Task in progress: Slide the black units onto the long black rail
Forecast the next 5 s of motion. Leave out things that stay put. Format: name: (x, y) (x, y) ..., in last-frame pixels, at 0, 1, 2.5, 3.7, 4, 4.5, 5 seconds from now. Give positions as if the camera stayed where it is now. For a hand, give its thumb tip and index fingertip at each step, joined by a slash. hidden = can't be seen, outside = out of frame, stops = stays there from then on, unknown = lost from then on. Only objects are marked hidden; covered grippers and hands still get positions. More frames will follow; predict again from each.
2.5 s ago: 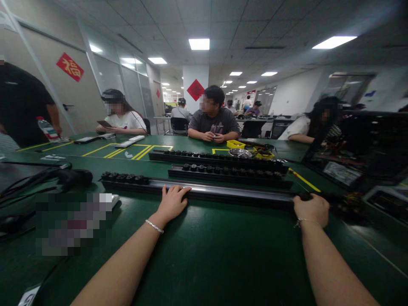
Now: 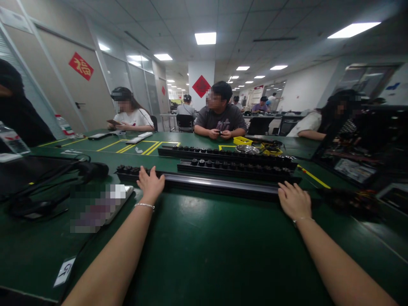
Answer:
small black unit: (156, 173) (155, 174) (158, 174) (162, 174) (163, 174) (164, 175) (168, 175)
left hand: (163, 175)/(154, 168) (161, 177)/(157, 173) (165, 177)/(162, 173) (168, 178)/(166, 174) (170, 180)/(168, 174) (171, 181)/(169, 174) (174, 181)/(173, 175)

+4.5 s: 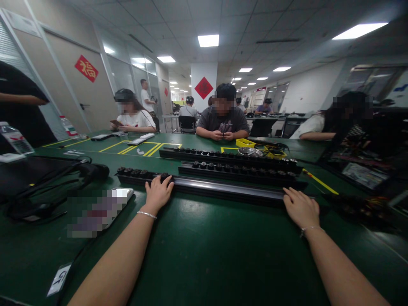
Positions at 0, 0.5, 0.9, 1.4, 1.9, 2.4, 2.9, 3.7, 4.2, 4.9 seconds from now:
small black unit: (165, 177) (169, 177) (169, 178) (170, 177) (170, 177) (171, 177) (174, 178) (175, 179) stops

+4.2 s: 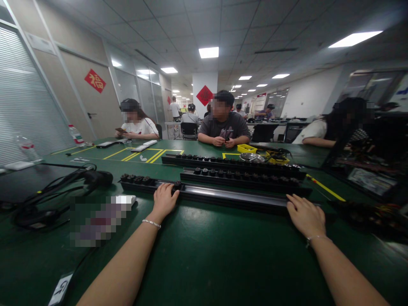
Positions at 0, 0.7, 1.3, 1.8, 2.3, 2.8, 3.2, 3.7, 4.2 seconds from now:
small black unit: (178, 185) (180, 185) (180, 186) (182, 186) (183, 186) (185, 186) stops
left hand: (176, 191)/(173, 186) (176, 191)/(174, 186) (176, 191)/(175, 186) (177, 191)/(176, 186) (178, 191)/(177, 186) (178, 191)/(179, 186) (179, 191)/(179, 186) stops

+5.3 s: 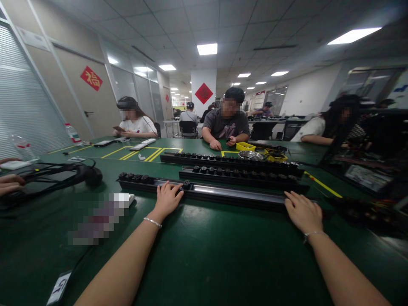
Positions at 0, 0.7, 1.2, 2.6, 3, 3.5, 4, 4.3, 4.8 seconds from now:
left hand: (181, 192)/(181, 185) (182, 192)/(182, 185) (184, 193)/(182, 185) (185, 194)/(185, 185) (188, 196)/(186, 185) stops
right hand: (287, 198)/(285, 193) (286, 199)/(285, 193) (286, 199)/(285, 193) (287, 199)/(285, 193) (280, 197)/(277, 192) (280, 197)/(276, 192) (274, 198)/(270, 193) (264, 202)/(261, 197) (257, 204)/(255, 199)

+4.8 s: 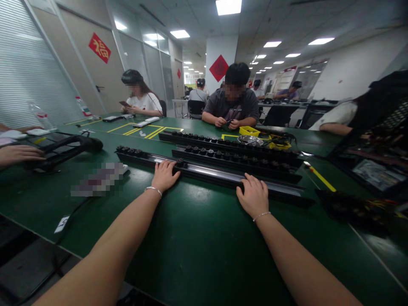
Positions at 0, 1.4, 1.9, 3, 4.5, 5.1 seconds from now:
small black unit: (180, 163) (185, 166) (185, 165) (190, 166) (195, 167) (198, 168)
left hand: (179, 172)/(176, 163) (182, 173)/(180, 167) (181, 172)/(181, 167) (185, 176)/(185, 167) (191, 179)/(191, 169) (191, 179)/(193, 169)

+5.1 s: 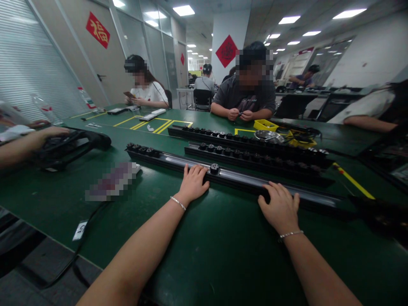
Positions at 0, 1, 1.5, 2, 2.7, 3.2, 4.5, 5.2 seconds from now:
small black unit: (215, 169) (218, 170) (222, 171) (223, 172) (225, 171) (230, 173) (234, 174) (236, 174)
left hand: (208, 181)/(209, 170) (211, 182)/(212, 170) (214, 183)/(216, 171) (214, 184)/(217, 171) (218, 184)/(220, 172) (220, 183)/(224, 173) stops
right hand: (263, 195)/(262, 187) (263, 196)/(262, 187) (262, 195)/(262, 188) (262, 195)/(262, 187) (256, 195)/(256, 184) (236, 191)/(232, 179) (239, 190)/(238, 181) (242, 191)/(239, 181)

